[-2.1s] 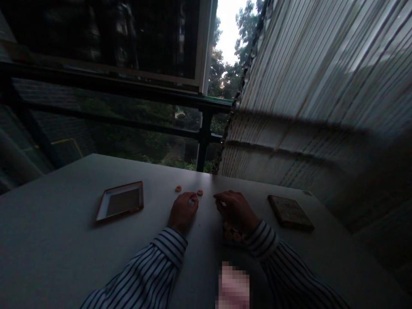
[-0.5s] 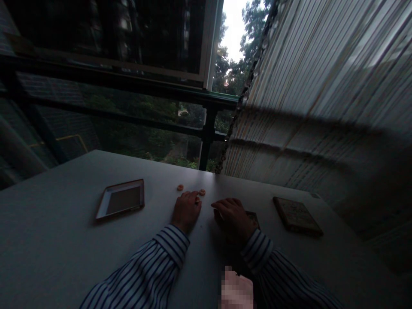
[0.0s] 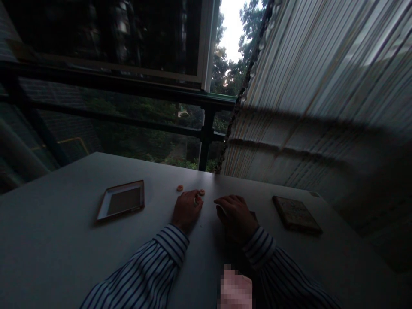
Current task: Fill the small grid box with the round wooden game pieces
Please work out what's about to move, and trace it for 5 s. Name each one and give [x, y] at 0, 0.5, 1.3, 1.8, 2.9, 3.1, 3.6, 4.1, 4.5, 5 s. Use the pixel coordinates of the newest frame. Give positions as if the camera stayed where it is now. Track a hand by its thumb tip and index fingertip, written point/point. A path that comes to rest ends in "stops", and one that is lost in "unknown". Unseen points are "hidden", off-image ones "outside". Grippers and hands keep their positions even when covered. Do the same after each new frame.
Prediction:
round wooden game piece: [197, 200] [200, 200] [209, 203] [224, 204] [227, 205] [228, 204] [226, 205] [227, 204] [231, 206] [232, 209]
left hand: [200, 200]/[201, 193] [202, 202]/[202, 194] [214, 207]/[210, 199] [225, 206]/[221, 197] [229, 209]/[227, 201] [228, 206]/[228, 201] [226, 204]/[226, 201] [226, 203]/[227, 202] [221, 201]/[220, 198] [222, 204]/[222, 200]
right hand: [219, 208]/[214, 204] [232, 196]/[227, 191] [237, 195]/[232, 191] [237, 197]/[233, 195] [231, 203]/[229, 203] [231, 203]/[229, 202] [229, 208]/[227, 204] [229, 207]/[228, 205] [233, 208]/[232, 206] [232, 211]/[234, 212]

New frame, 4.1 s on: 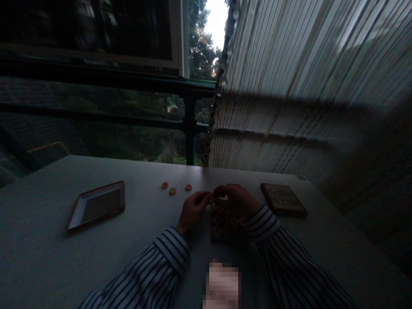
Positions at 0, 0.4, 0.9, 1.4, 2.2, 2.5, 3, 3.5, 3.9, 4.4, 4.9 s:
round wooden game piece: [212, 197] [218, 198] [219, 200] [219, 201] hidden hidden hidden hidden hidden hidden hidden
right hand: [215, 200]/[214, 197] [219, 200]/[219, 198] [219, 203]/[221, 203] [218, 203]/[223, 204] [222, 203]/[221, 203] [221, 203]/[220, 204] [219, 203]/[221, 204] [219, 203]/[222, 204] [220, 203]/[222, 204] [225, 199]/[225, 199] [229, 190]/[230, 192]

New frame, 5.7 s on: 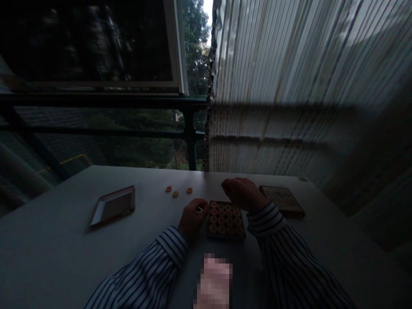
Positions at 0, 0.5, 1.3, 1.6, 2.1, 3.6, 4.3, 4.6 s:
left hand: [208, 206]/[209, 207] [205, 204]/[205, 207] [184, 196]/[185, 198] [184, 196]/[186, 197] [183, 197]/[186, 193] stops
right hand: [225, 187]/[224, 189] [226, 186]/[226, 189] [222, 192]/[222, 195] [222, 191]/[221, 193] [210, 182]/[211, 183] [190, 190]/[192, 192] stops

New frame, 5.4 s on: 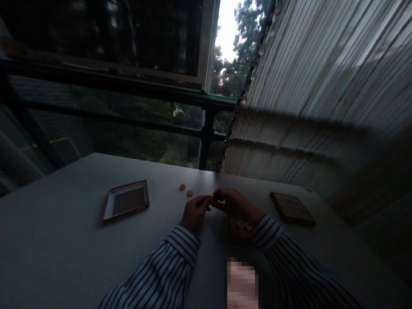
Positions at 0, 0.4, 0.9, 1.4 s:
round wooden game piece: [211, 201] [218, 206] [226, 208] [226, 208]
left hand: [211, 199]/[213, 198] [219, 205]/[219, 203] [227, 211]/[227, 206] [227, 210]/[225, 207]
right hand: [212, 204]/[214, 200] [220, 210]/[220, 205] [227, 208]/[227, 208] [229, 208]/[227, 210]

